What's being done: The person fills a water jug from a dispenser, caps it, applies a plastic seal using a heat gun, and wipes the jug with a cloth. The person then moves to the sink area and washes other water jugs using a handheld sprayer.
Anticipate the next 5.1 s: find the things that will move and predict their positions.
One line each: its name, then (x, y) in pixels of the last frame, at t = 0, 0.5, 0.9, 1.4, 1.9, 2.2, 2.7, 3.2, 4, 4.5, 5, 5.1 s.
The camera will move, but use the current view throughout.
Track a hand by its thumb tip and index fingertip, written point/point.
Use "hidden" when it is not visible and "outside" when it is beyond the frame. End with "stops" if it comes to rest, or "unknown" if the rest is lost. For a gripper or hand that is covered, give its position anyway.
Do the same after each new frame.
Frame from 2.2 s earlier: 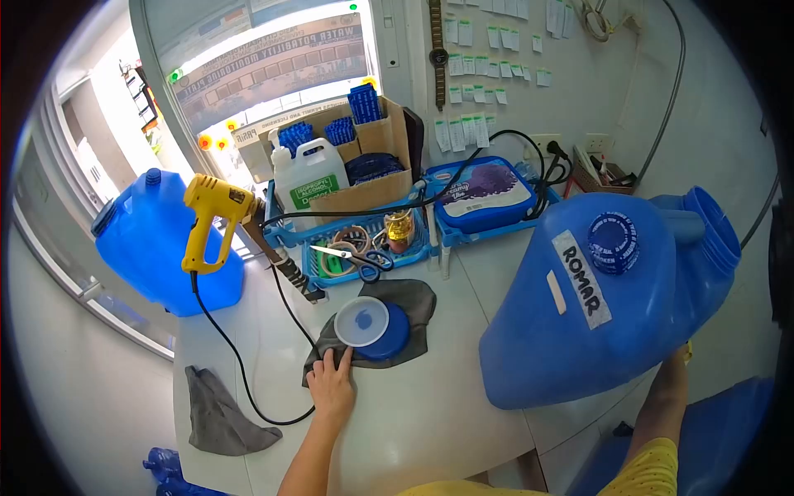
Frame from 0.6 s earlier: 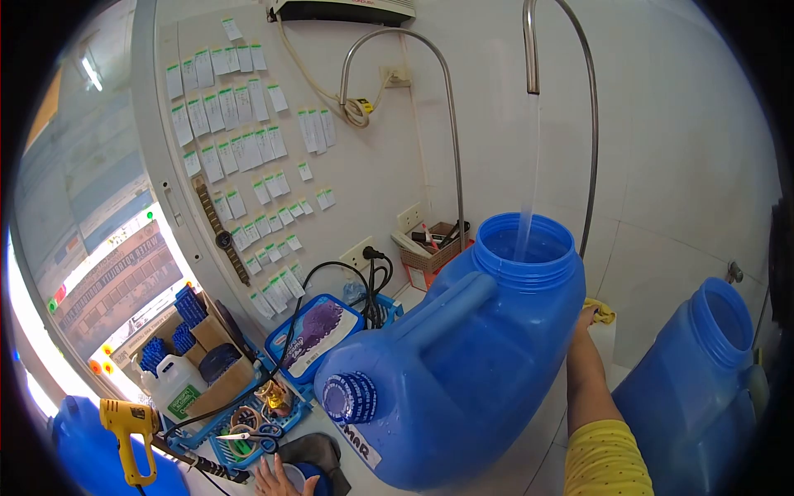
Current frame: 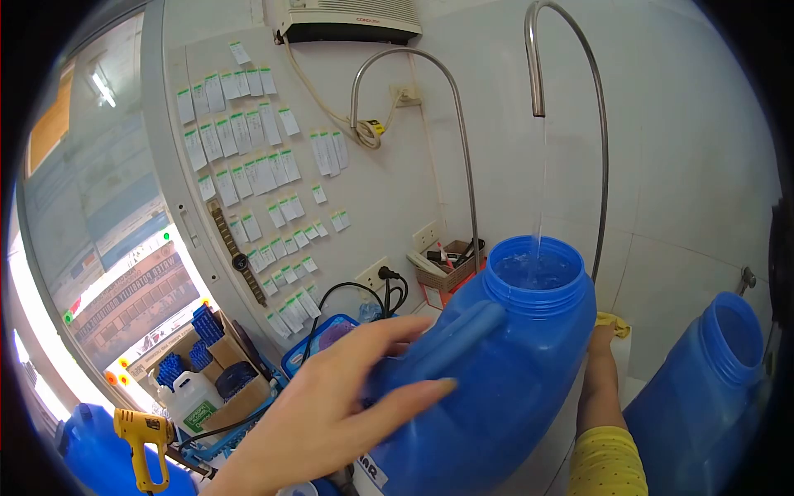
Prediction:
blue water jug labeled ROMAR: (490, 378) (505, 387) (508, 386) (510, 385) (509, 386) (509, 387) (513, 392) (491, 400) (443, 455) outside outside outside
blue water jug with picture label: (695, 403) (695, 403) (695, 403) (695, 403) (695, 403) (695, 403) (695, 403) (695, 403) (695, 403) (673, 437) (580, 445) (538, 437)
left hand: (436, 378)/(413, 316) (489, 351)/(463, 306) (481, 347)/(462, 310) (482, 345)/(461, 316) (483, 341)/(462, 311) (481, 347)/(463, 309) (480, 343)/(459, 310) (484, 346)/(465, 319) (392, 490)/(381, 428) unknown
right hand: (589, 332)/(594, 330) (589, 330)/(594, 325) (589, 328)/(593, 321) (590, 329)/(594, 326) (590, 325)/(593, 318) (590, 328)/(594, 319) (588, 329)/(590, 324) (574, 332)/(585, 328) (700, 381)/(721, 322) (682, 354)/(704, 328) (446, 428)/(506, 385) (436, 422)/(482, 389)

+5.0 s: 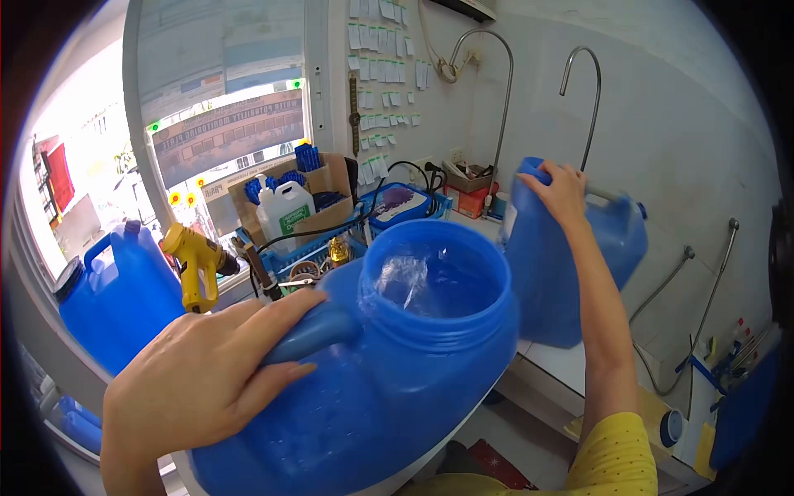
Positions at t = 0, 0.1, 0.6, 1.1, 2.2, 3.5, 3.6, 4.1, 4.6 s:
blue water jug labeled ROMAR: (366, 384) (387, 369) (432, 320) (393, 364) (423, 344) (433, 331) (436, 347) (444, 400) (384, 391)
blue water jug with picture label: (568, 254) (544, 244) (541, 224) (546, 203) (538, 207) stops
translucent white inner lid: (355, 318) (355, 318) (355, 318) (355, 318) (355, 318) (353, 235) (395, 181) (445, 280) (457, 253)
left hand: (312, 367)/(310, 299) (318, 364)/(312, 296) (344, 286)/(291, 318) (251, 320)/(241, 343) (319, 287)/(304, 313) (348, 303)/(329, 268) (347, 302)/(324, 264) (495, 177)/(428, 137) (510, 250)/(462, 226)
right hand: (525, 178)/(543, 172) (520, 177)/(534, 173) (566, 187)/(572, 187) (574, 176)/(576, 176) (568, 252)/(569, 254) (353, 260)/(343, 231) (414, 211)/(374, 159) (511, 334)/(383, 245) (359, 327)/(345, 311)

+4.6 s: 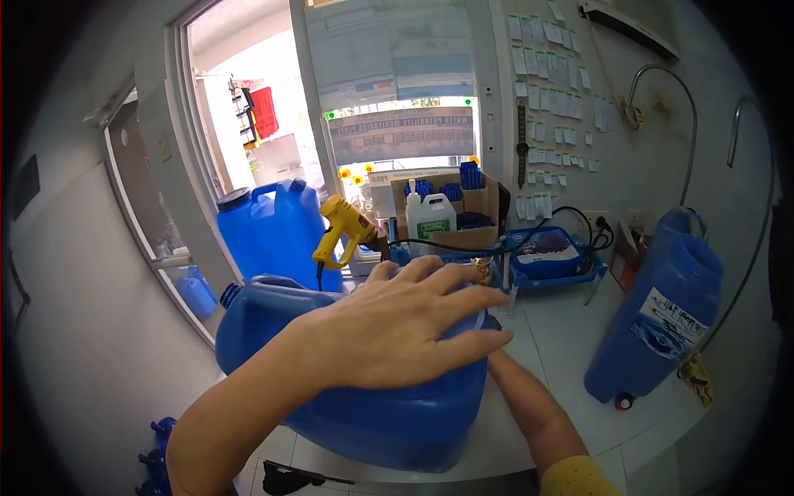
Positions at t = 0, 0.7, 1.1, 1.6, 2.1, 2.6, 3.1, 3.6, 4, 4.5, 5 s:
blue water jug labeled ROMAR: (366, 391) (365, 372) (365, 372) (365, 372) (365, 372) (365, 372) (365, 372) (365, 372) (365, 372) (365, 372) (324, 359)
translucent white inner lid: (462, 320) (407, 319) hidden hidden hidden hidden hidden hidden hidden hidden hidden
large blue screw cap: hidden (471, 229) (407, 329) (421, 315) (421, 315) (420, 313) (270, 336) (367, 308) (425, 322) (433, 324) (433, 324)
gray wiping cloth: hidden hidden hidden hidden (198, 414) (275, 387) (276, 399) (279, 415) stops
left hand: (492, 345)/(492, 296) (273, 191)/(362, 169) (243, 224)/(330, 192) (328, 331)/(339, 292) (206, 281)/(217, 257) (304, 381)/(287, 368) (275, 385)/(280, 388) (272, 406)/(280, 409) (278, 402)/(283, 398) (283, 397)/(279, 396) (300, 394)/(295, 395)
right hand: (448, 346)/(448, 326) (464, 230)/(447, 180) (393, 385)/(355, 292) (399, 247)/(427, 201) (505, 226)/(492, 232) (475, 359)/(452, 257) (254, 422)/(274, 310) (342, 342)/(348, 281) (402, 262)/(391, 250) (245, 342)/(265, 262) (267, 325)/(283, 294)

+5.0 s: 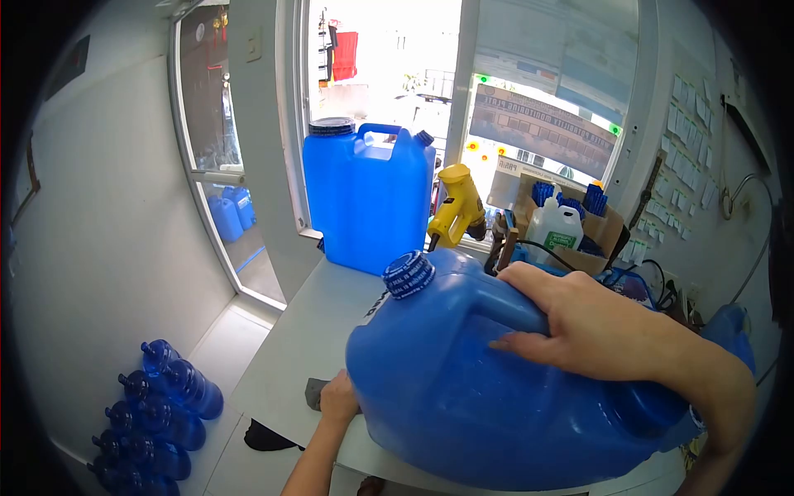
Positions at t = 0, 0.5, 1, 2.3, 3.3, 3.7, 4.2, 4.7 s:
blue water jug labeled ROMAR: (496, 378) (535, 394) (587, 436) outside (397, 472) (403, 477) (387, 495) outside
gray wiping cloth: (320, 394) (298, 311) (458, 380) (585, 340) (527, 433) (488, 470) (524, 488) (535, 391)
left hand: (361, 379)/(354, 378) (215, 251)/(256, 254) (630, 384)/(552, 312) (567, 357)/(588, 180) (531, 308)/(562, 263) (541, 323)/(568, 300) (526, 303)/(560, 232) (548, 315)/(562, 215)
right hand: (497, 342)/(497, 293) (607, 240)/(573, 197) (733, 274)/(700, 218) (549, 187)/(553, 175) (471, 467)/(496, 431) (500, 360)/(508, 362) (634, 451)/(685, 406) (503, 268)/(498, 272)

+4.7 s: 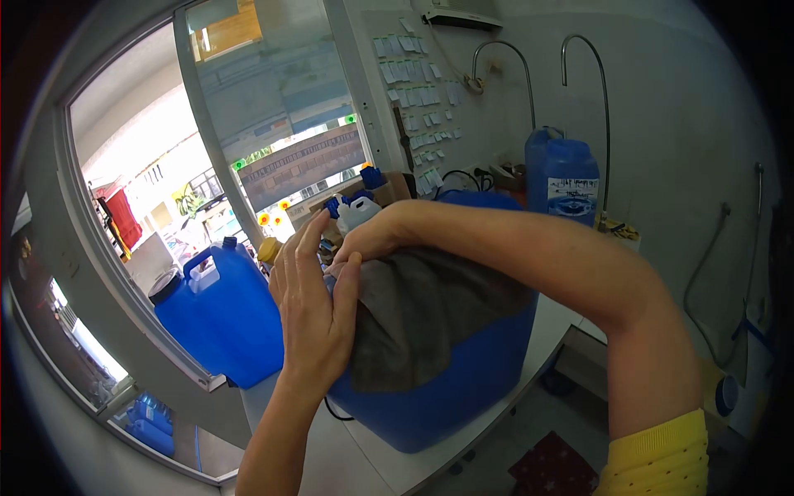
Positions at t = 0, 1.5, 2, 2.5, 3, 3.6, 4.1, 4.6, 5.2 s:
blue water jug labeled ROMAR: (440, 353) (430, 341) (426, 348) (427, 340) (430, 347) (432, 328) (420, 329) (428, 332) (428, 332)
gray wiping cloth: (422, 310) (499, 280) (502, 284) (491, 280) (485, 273) (496, 352) (528, 298) hidden hidden
left hand: (352, 262)/(321, 218) (385, 287)/(366, 260) (384, 290)/(363, 263) (383, 291)/(365, 259) (371, 282)/(364, 260) (382, 287)/(364, 255) (392, 290)/(373, 253) (298, 313)/(276, 283) (357, 412)/(347, 400)
right hand: (334, 272)/(337, 278) (428, 214)/(428, 195) (393, 235)/(418, 233) (410, 235)/(421, 217) (432, 295)/(446, 283) (490, 375)/(483, 354) (508, 332)/(515, 299) (483, 252)/(485, 242) (465, 375)/(475, 362)

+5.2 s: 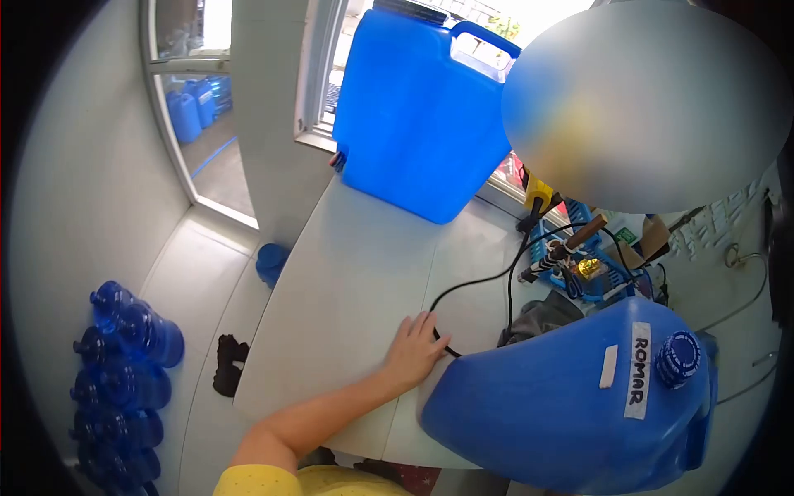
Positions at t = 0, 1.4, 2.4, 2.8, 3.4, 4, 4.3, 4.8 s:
blue water jug labeled ROMAR: (577, 397) (577, 397) (400, 318) (351, 358) (351, 358) (274, 320) (286, 347) (287, 428)
large blue screw cap: (707, 407) (707, 407) hidden (110, 493) (110, 493) (110, 493) (110, 493) outside
gray wiping cloth: hidden (578, 232) (594, 218) (601, 212) (698, 265) (526, 469) outside (402, 476)
left hand: (442, 351)/(448, 331) (65, 118)/(175, 80) outside/(438, 294) unknown
right hand: (541, 427)/(549, 421) (646, 195)/(608, 164) (498, 150)/(446, 151) (642, 205)/(616, 165) (747, 232)/(719, 157) (765, 226)/outside outside/(710, 434) (418, 463)/(447, 446)

